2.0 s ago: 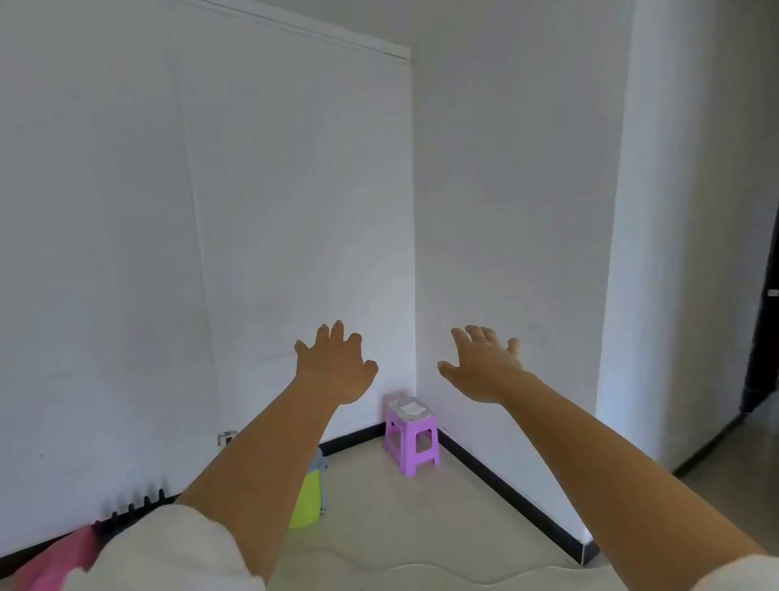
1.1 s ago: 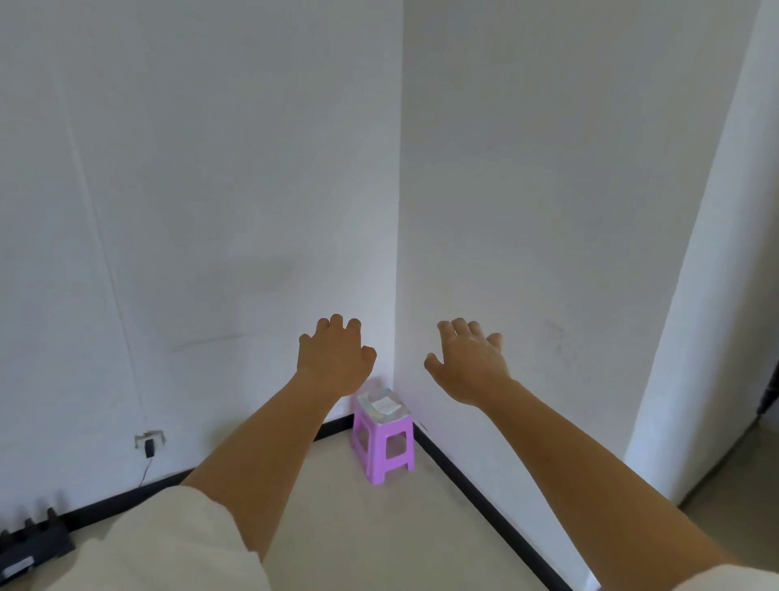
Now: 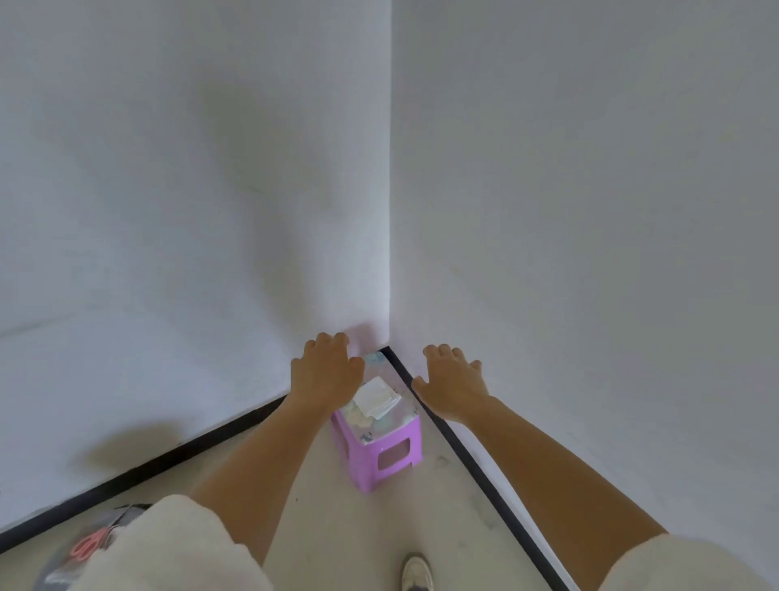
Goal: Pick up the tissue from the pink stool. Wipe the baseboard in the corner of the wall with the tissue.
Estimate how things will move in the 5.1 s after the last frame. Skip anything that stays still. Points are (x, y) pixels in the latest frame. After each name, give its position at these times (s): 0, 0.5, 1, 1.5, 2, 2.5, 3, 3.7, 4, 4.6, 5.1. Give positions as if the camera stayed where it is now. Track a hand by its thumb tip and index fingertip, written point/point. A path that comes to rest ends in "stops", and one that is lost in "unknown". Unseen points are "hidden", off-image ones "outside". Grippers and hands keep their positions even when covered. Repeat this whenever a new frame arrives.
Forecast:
white tissue: (376, 398) (376, 398) (376, 398) (382, 382) (442, 331) (633, 453) hidden hidden hidden hidden hidden
left hand: (352, 352)/(346, 335) (351, 372)/(345, 371) (353, 395)/(354, 386) (375, 375)/(369, 380) (435, 317)/(442, 309) (618, 422)/(639, 428) unknown
right hand: (417, 373)/(426, 353) (403, 377)/(411, 373) (384, 396)/(398, 390) (389, 391)/(390, 392) (451, 324)/(443, 336) (653, 475)/(640, 467) unknown

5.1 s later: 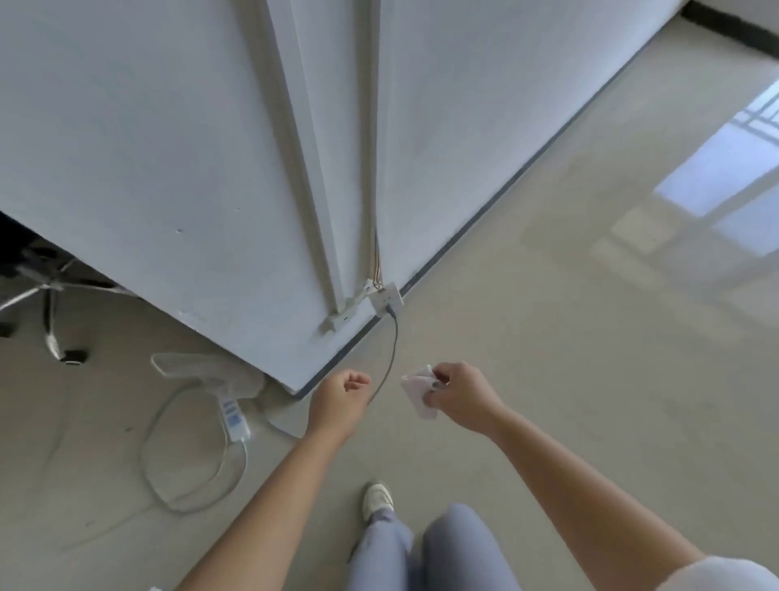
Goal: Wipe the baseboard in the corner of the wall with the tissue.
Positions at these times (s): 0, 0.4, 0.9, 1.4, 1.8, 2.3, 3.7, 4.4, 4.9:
white tissue: (421, 391) (377, 376) (338, 399) (304, 409) (306, 396) (300, 406) (319, 394) (321, 386) (347, 358)
left hand: (365, 388)/(372, 384) (335, 386)/(336, 383) (285, 397)/(277, 389) (297, 399)/(307, 392) (297, 396)/(303, 385) (294, 391)/(299, 390) (311, 394)/(292, 386) stops
right hand: (434, 397)/(445, 397) (381, 375)/(384, 374) (338, 399)/(338, 397) (308, 405)/(305, 410) (310, 396)/(302, 396) (302, 406)/(299, 407) (324, 392)/(319, 395) (326, 384)/(320, 388) (350, 362)/(344, 361)

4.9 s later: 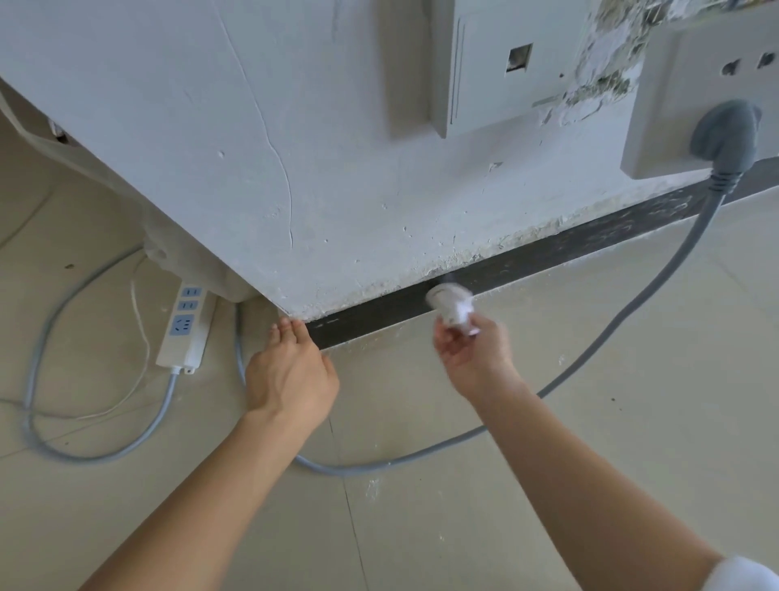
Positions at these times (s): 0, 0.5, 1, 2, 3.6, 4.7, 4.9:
white tissue: (452, 306) (386, 327) (407, 335) (418, 328) (423, 323) (545, 269) (490, 315)
left hand: (314, 346)/(289, 311) (315, 362)/(294, 307) (310, 363)/(295, 303) (362, 328)/(389, 286) (366, 362)/(397, 296) (370, 362)/(398, 303) (384, 338)/(420, 295)
right hand: (456, 319)/(442, 311) (396, 327)/(396, 322) (420, 338)/(406, 332) (428, 333)/(417, 327) (433, 327)/(432, 324) (538, 284)/(540, 273) (503, 309)/(496, 309)

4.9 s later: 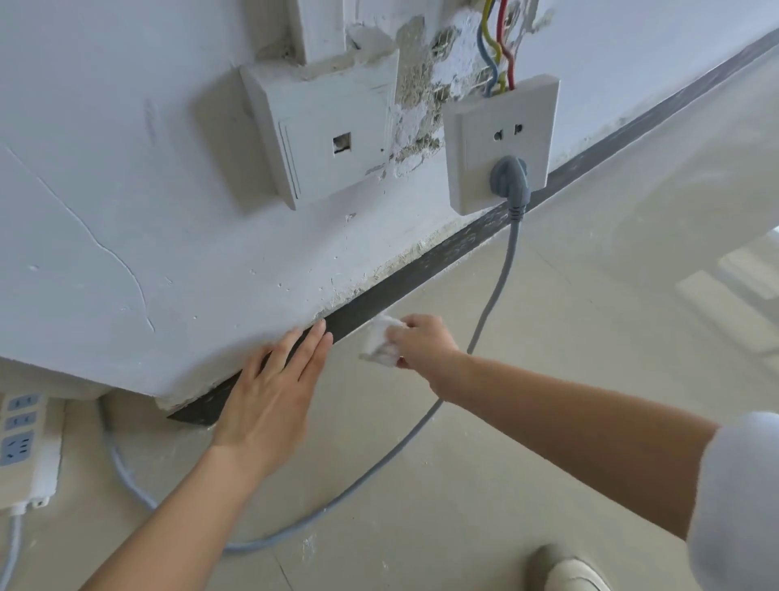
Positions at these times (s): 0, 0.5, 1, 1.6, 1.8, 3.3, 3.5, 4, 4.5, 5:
white tissue: (382, 341) (508, 354) (405, 311) (441, 275) (478, 264) (355, 328) (393, 302) (454, 291) (482, 232) (428, 283)
left hand: (285, 392)/(313, 339) (343, 325)/(367, 286) (363, 330)/(371, 291) (395, 310)/(392, 250) (381, 316)/(390, 258) (356, 309)/(381, 265) (361, 308)/(389, 261) (384, 313)/(397, 273) (396, 331)/(404, 277) (399, 335)/(403, 280)
right hand: (392, 332)/(386, 335) (509, 340)/(498, 345) (404, 309)/(390, 317) (452, 277)/(436, 275) (486, 266)/(474, 263) (365, 324)/(348, 328) (404, 302)/(390, 302) (462, 287)/(453, 291) (491, 236)/(485, 228) (436, 283)/(429, 279)

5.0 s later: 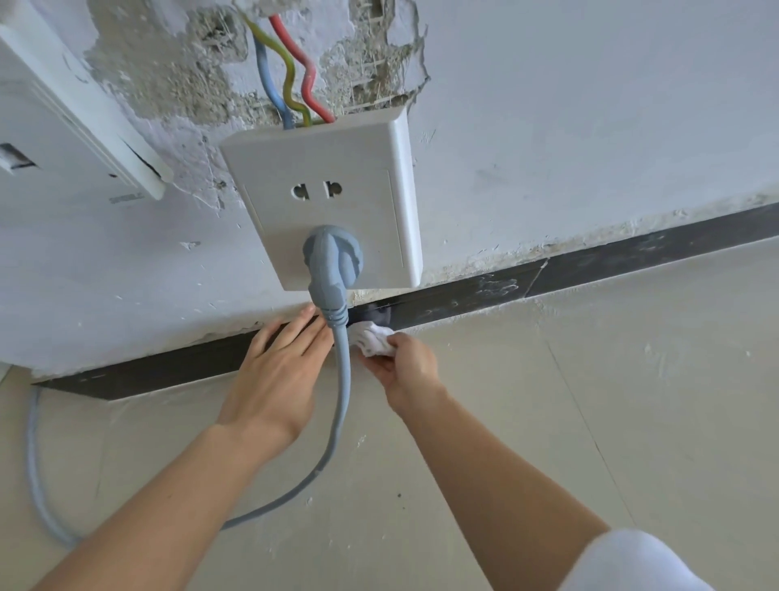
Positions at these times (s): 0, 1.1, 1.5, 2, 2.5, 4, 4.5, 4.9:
white tissue: (371, 339) (518, 280) (451, 337) (500, 335) (477, 348) (551, 289) (479, 310) (560, 264)
left hand: (290, 391)/(325, 328) (313, 364)/(334, 294) (333, 429)/(329, 431) (446, 401)/(442, 361) (456, 366)/(455, 301) (437, 355)/(455, 293) (443, 329)/(451, 285) (439, 347)/(449, 287)
right hand: (383, 342)/(373, 335) (533, 287)/(517, 278) (470, 325)/(460, 330) (512, 322)/(506, 330) (489, 342)/(481, 346) (565, 290)/(554, 287) (495, 307)/(482, 305) (574, 271)/(567, 262)

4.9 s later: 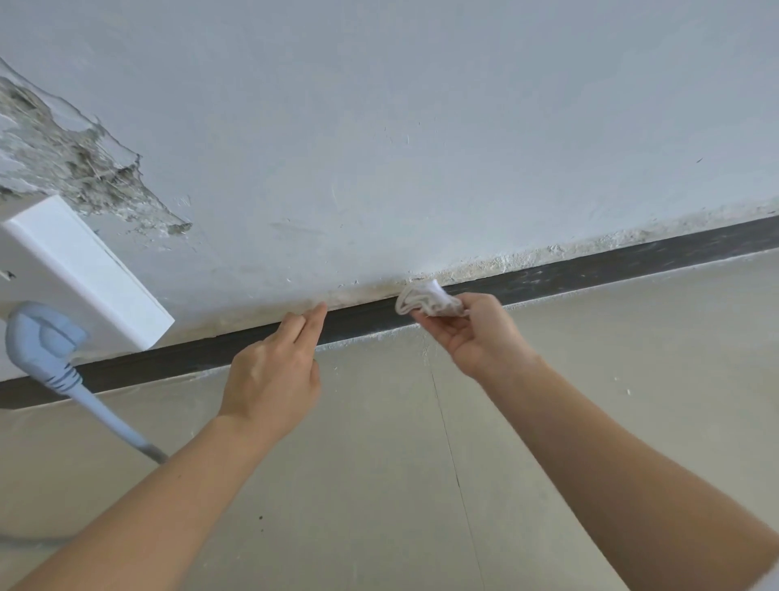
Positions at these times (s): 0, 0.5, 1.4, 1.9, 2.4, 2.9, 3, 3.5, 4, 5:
white tissue: (427, 300) (414, 342) (425, 334) (578, 279) (427, 313) (541, 310) (483, 336) (482, 311) (569, 322) (587, 290)
left hand: (291, 382)/(311, 320) (354, 367)/(380, 299) (361, 357)/(378, 293) (369, 360)/(376, 297) (371, 362)/(380, 301) (368, 362)/(380, 301) (360, 357)/(379, 301) (342, 358)/(376, 302) (438, 334)/(468, 279) (464, 321)/(481, 286)
right hand: (442, 306)/(432, 299) (427, 342)/(412, 338) (440, 332)/(425, 330) (583, 286)/(567, 274) (440, 318)/(421, 311) (549, 317)/(532, 306) (494, 339)/(478, 333) (495, 316)/(483, 309) (587, 322)/(579, 318) (603, 293)/(591, 287)

